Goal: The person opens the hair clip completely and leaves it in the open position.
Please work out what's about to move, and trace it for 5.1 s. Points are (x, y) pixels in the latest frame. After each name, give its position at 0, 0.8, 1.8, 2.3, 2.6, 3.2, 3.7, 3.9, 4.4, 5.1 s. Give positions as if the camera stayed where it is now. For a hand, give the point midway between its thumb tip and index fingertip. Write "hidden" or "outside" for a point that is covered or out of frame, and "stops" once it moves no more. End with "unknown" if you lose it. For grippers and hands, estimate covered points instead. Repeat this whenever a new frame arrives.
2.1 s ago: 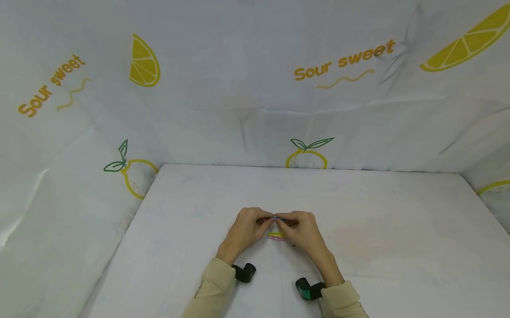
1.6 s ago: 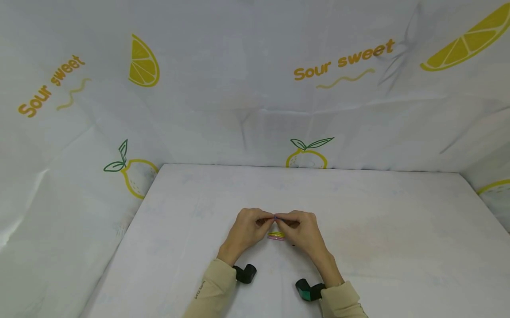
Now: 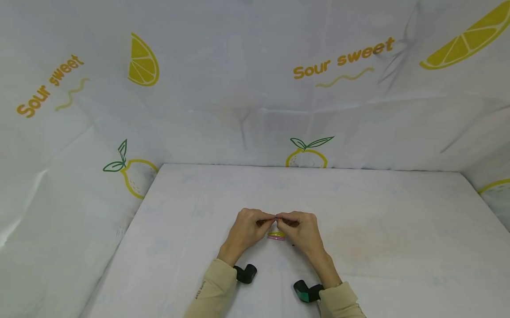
blue hair clip: (277, 217) (276, 217) (275, 219) (276, 218) (278, 218) (284, 217) (295, 214) (301, 215) (316, 219) (323, 222)
left hand: (280, 220) (279, 219) (280, 221) (281, 221) (282, 220) (286, 219) (294, 218) (301, 218) (318, 221) (323, 224)
right hand: (284, 221) (283, 221) (284, 222) (284, 221) (285, 220) (291, 220) (304, 219) (311, 219) (328, 222) (334, 225)

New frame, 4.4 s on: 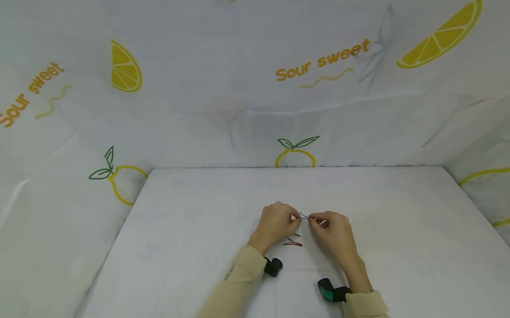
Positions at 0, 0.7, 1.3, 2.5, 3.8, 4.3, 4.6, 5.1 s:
left hand: (306, 220) (312, 222) (312, 222) (289, 215) (269, 230) stops
right hand: (316, 221) (323, 223) (324, 223) (299, 223) (277, 235) (276, 231) stops

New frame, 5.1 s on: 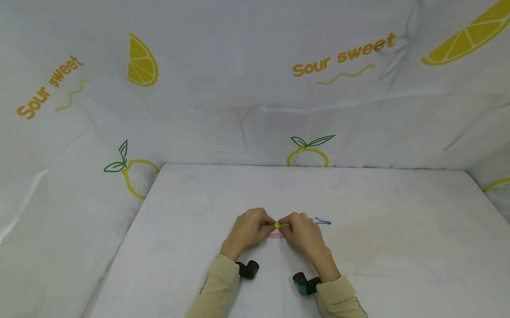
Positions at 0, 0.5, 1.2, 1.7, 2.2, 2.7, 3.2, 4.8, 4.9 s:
yellow hair clip: (277, 225) (278, 219) (281, 216) stops
left hand: (282, 227) (282, 222) (284, 218) stops
right hand: (286, 229) (286, 222) (287, 218) stops

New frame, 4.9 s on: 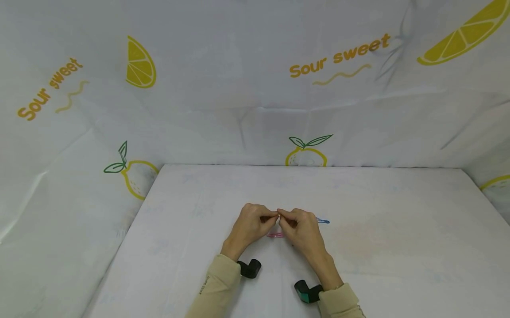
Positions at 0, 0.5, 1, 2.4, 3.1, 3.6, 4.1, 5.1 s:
yellow hair clip: (278, 213) (283, 214) (287, 215) (322, 228) (322, 231) stops
left hand: (283, 216) (285, 216) (288, 217) (323, 232) (323, 233) (322, 235) (313, 226) (276, 232)
right hand: (286, 216) (291, 213) (294, 218) (333, 235) (334, 237) (334, 238) (331, 232) (290, 236)

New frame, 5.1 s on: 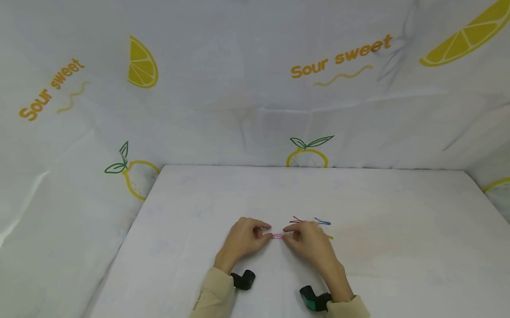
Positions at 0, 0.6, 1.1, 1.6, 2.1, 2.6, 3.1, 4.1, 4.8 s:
pink hair clip: (277, 236) (275, 237) (276, 237) (275, 230) (275, 226) (278, 223) (281, 223) (285, 224) (288, 222)
left hand: (277, 233) (279, 238) (281, 238) (281, 233) (281, 227) (284, 226) (286, 226) (290, 226) (292, 225)
right hand: (290, 237) (284, 239) (282, 240) (282, 233) (282, 229) (284, 227) (288, 228) (293, 226) (296, 225)

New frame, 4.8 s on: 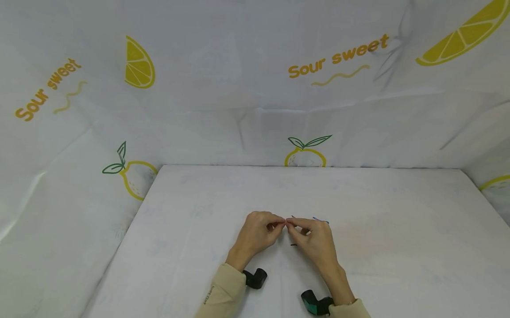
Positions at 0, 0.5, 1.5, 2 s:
pink hair clip: (286, 222) (286, 221) (299, 226) (322, 241)
left hand: (290, 224) (290, 225) (303, 230) (323, 241)
right hand: (294, 225) (294, 225) (310, 231) (331, 246)

